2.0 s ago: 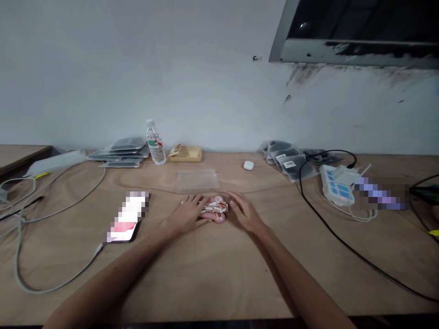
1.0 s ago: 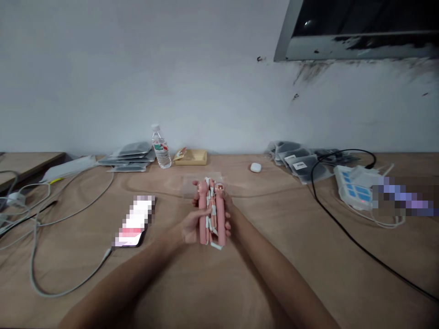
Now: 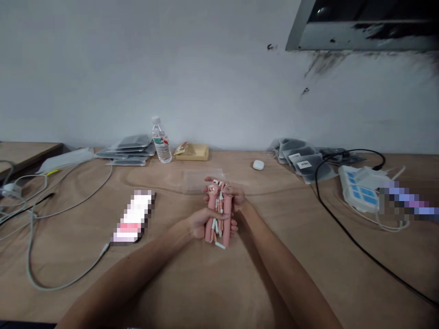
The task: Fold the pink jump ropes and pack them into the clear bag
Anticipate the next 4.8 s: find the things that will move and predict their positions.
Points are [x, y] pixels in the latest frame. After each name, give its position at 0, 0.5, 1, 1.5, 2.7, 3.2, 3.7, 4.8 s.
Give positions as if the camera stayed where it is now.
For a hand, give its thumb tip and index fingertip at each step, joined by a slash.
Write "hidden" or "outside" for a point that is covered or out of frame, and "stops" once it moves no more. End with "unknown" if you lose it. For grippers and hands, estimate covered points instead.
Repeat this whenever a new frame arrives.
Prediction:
pink beaded jump rope: [219, 215] [219, 214] [217, 210] [218, 211] [207, 190] [220, 204] [217, 206] [220, 208]
left hand: [227, 217]/[231, 218] [228, 216]/[235, 217] [225, 213]/[232, 214] [225, 214]/[230, 214] [215, 200]/[213, 200] [214, 212]/[211, 200] [211, 210]/[209, 198] [212, 218]/[212, 199]
right hand: [222, 191]/[207, 180] [221, 191]/[206, 182] [223, 176]/[203, 175] [224, 170]/[202, 177] [239, 183]/[229, 180] [230, 208]/[227, 192] [227, 213]/[225, 197] [229, 219]/[227, 194]

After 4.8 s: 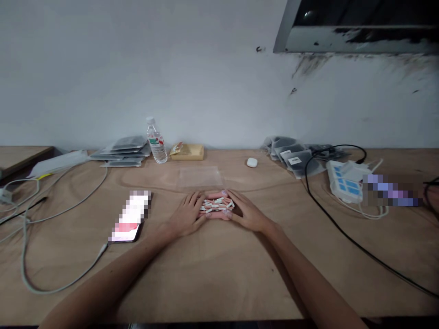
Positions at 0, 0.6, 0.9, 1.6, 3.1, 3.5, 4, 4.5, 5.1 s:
pink beaded jump rope: [216, 205] [217, 207] [217, 207] [217, 207] [229, 206] [232, 203] [230, 204] [223, 207] [222, 205]
clear plastic bag: [200, 176] [200, 176] [200, 176] [200, 176] [188, 192] [195, 203] stops
left hand: [209, 215]/[208, 197] [209, 216]/[210, 198] [208, 217]/[210, 198] [209, 216]/[210, 198] [200, 198]/[197, 180] [213, 218]/[207, 189] [214, 217]/[207, 189] stops
right hand: [225, 215]/[223, 191] [228, 215]/[224, 191] [226, 220]/[223, 191] [226, 217]/[223, 191] [230, 218]/[227, 195] [231, 212]/[229, 192] [231, 211]/[227, 195] [227, 212]/[222, 197] [242, 212]/[237, 187]

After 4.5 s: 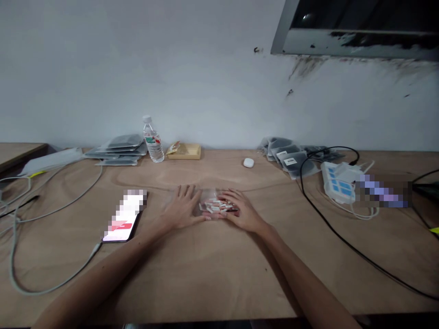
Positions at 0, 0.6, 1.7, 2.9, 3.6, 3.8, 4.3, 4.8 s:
pink beaded jump rope: [218, 207] [217, 205] [210, 204] [207, 206] [208, 206] [209, 206] [208, 206] [202, 201]
right hand: [222, 212]/[218, 196] [237, 211]/[233, 187] [223, 209]/[218, 190] [217, 219]/[216, 199] [221, 217]/[218, 195] [221, 215]/[224, 189] [224, 212]/[221, 197] [225, 209]/[221, 196]

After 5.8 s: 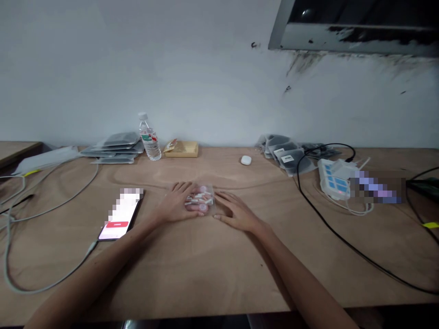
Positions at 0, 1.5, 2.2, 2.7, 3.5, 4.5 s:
pink beaded jump rope: [198, 200] [206, 205] [209, 208] [205, 206] [204, 202] [201, 201]
clear plastic bag: [193, 199] [206, 207] [208, 209] [204, 208] [198, 201] [196, 200]
left hand: [203, 214]/[201, 190] [194, 196]/[197, 187] [197, 206]/[193, 190] [194, 197]/[198, 192] [201, 225]/[210, 193] [199, 216]/[207, 191]
right hand: [215, 218]/[212, 194] [225, 202]/[221, 191] [227, 203]/[220, 192] [225, 203]/[225, 186] [222, 207]/[220, 191] [221, 202]/[216, 190]

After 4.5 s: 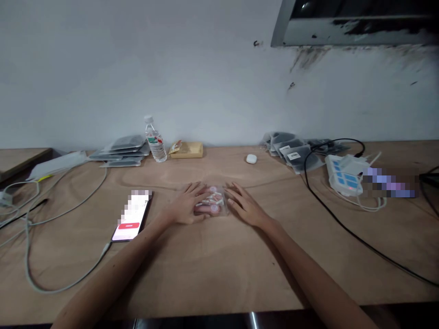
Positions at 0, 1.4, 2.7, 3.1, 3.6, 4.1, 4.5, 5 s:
pink beaded jump rope: [209, 201] [220, 203] [224, 203] [223, 204] [227, 200] [229, 196] [238, 191] [237, 195]
clear plastic bag: [204, 200] [204, 203] [204, 202] [204, 204] [206, 202] [204, 195] [201, 186] [196, 177]
left hand: [208, 216]/[215, 191] [216, 222]/[222, 194] [210, 222]/[216, 198] [211, 224]/[216, 200] [215, 217]/[216, 194] [213, 208]/[215, 194] [208, 196]/[209, 185] [202, 186]/[203, 176]
right hand: [229, 201]/[223, 190] [236, 196]/[235, 198] [231, 214]/[225, 191] [230, 215]/[224, 193] [232, 209]/[228, 188] [232, 206]/[229, 189] [239, 199]/[235, 185] [241, 204]/[237, 190]

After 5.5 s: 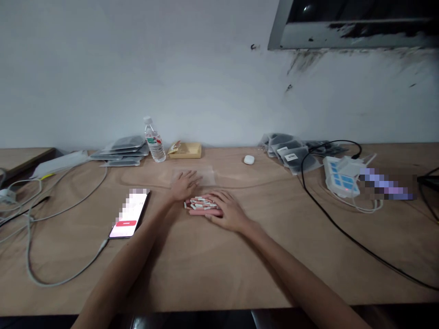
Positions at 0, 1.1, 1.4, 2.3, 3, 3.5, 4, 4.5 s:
pink beaded jump rope: [204, 206] [212, 198] [211, 197] [208, 196] [214, 198] [211, 194] [211, 198] [211, 203]
left hand: [198, 183]/[201, 177] [209, 208]/[213, 190] [208, 208]/[204, 185] [198, 209]/[198, 184] [212, 209]/[214, 190] [205, 200]/[208, 190] unknown
right hand: [209, 216]/[204, 198] [214, 205]/[215, 185] [218, 206]/[218, 186] [224, 199]/[219, 186] [225, 198]/[220, 188] [224, 200]/[215, 187] unknown

